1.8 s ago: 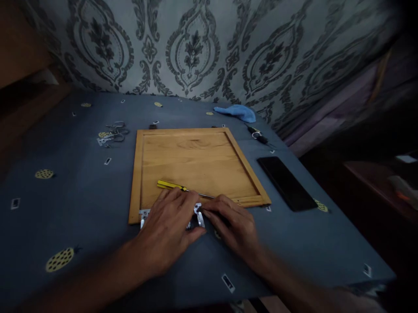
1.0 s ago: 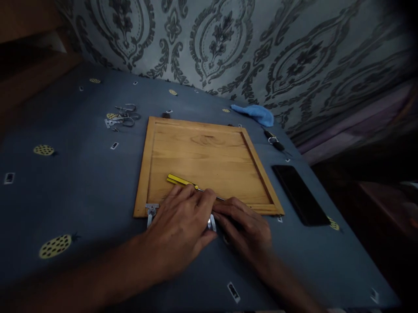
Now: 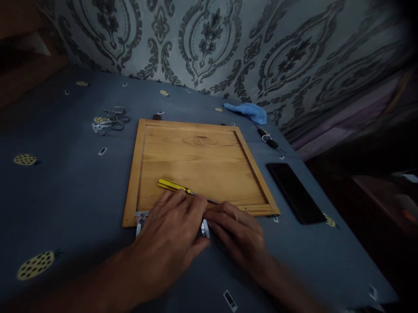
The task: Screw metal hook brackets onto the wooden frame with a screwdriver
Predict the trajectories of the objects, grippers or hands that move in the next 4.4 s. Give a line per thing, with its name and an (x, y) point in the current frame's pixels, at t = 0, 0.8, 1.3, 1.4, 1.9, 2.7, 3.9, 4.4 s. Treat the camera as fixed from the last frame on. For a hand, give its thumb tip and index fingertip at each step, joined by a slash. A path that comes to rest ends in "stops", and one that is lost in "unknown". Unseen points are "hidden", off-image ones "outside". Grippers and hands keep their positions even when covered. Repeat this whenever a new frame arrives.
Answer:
metal double hook bracket: (204, 226) (203, 219) (202, 218) (202, 218) (201, 218) (204, 221) (205, 219) (209, 220)
left hand: (199, 234)/(205, 217) (197, 232)/(204, 217) (195, 231)/(203, 216) (195, 231)/(203, 216) (197, 232)/(202, 217) (197, 213)/(198, 221) (204, 207)/(198, 217) (208, 208)/(202, 220)
right hand: (210, 218)/(199, 217) (221, 239)/(206, 232) (219, 237)/(202, 226) (219, 237)/(201, 225) (219, 238)/(203, 226) (219, 235)/(201, 224) (217, 234)/(200, 224) (221, 235)/(202, 224)

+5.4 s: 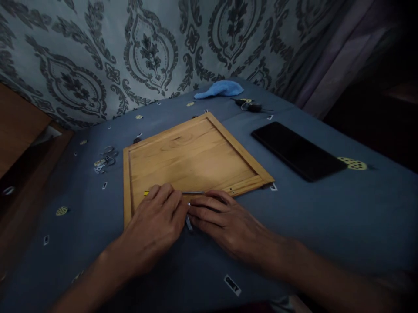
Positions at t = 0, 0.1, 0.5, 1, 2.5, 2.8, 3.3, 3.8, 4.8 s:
yellow and black screwdriver: (183, 193) (183, 193) (183, 193) (183, 193) (183, 193) (183, 193) (183, 193) (183, 193) (168, 194)
metal double hook bracket: (189, 214) (189, 215) (187, 214) (187, 214) (187, 214) (187, 214) (185, 213) (186, 214) (180, 215)
left hand: (176, 214)/(182, 213) (177, 213)/(182, 211) (179, 209)/(184, 217) (184, 211)/(185, 219) (189, 228)/(190, 215) (188, 225)/(189, 213) (175, 209)/(187, 211) (175, 210)/(191, 212) (161, 196)/(169, 192)

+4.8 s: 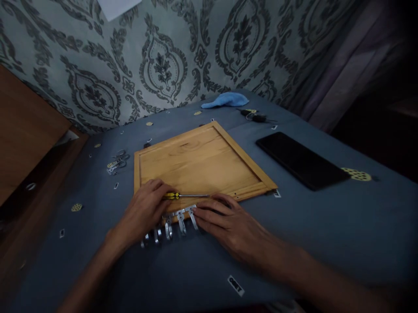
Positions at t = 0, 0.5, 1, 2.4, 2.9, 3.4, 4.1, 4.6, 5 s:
yellow and black screwdriver: (176, 196) (155, 185) (162, 196) (173, 198) (177, 197) (175, 197) (179, 197) (174, 200) (174, 197)
left hand: (170, 197)/(177, 194) (151, 184)/(146, 176) (156, 189)/(148, 174) (168, 194)/(170, 176) (177, 195)/(182, 170) (176, 198)/(183, 173) (180, 200)/(179, 175) (178, 201)/(179, 176) (176, 195)/(179, 172)

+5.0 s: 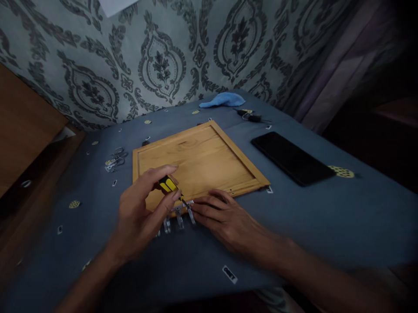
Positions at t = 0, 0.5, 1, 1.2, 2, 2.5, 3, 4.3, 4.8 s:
yellow and black screwdriver: (174, 190) (173, 187) (172, 187) (172, 189) (174, 190) (173, 186) (174, 188) (166, 187) (172, 190)
left hand: (175, 190)/(178, 167) (173, 188)/(174, 166) (175, 190)/(171, 166) (178, 191)/(169, 166) (177, 192)/(171, 167) (172, 189)/(167, 162) (172, 189)/(171, 163) (170, 189)/(163, 157) (173, 194)/(173, 163)

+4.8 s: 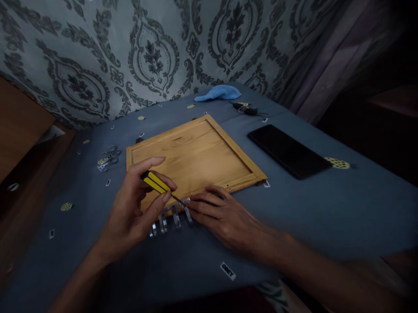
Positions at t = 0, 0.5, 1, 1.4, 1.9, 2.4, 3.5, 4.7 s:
left hand: (167, 193)/(165, 160) (168, 192)/(165, 161) (164, 196)/(163, 158) (165, 196)/(163, 160) (165, 195)/(165, 159) (171, 194)/(168, 164) (168, 191)/(153, 157) (176, 198)/(165, 168)

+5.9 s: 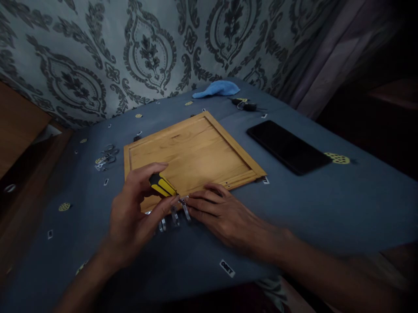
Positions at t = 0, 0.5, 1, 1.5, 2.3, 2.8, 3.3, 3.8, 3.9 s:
yellow and black screwdriver: (170, 190) (165, 186) (172, 189) (168, 189) (168, 190) (161, 186) (167, 188) (171, 191) (171, 190)
left hand: (173, 194)/(165, 167) (164, 193)/(153, 161) (173, 197)/(164, 164) (167, 195)/(165, 160) (171, 194)/(165, 167) (164, 192)/(154, 159) (168, 194)/(162, 163) (169, 198)/(168, 172) (168, 196)/(168, 168)

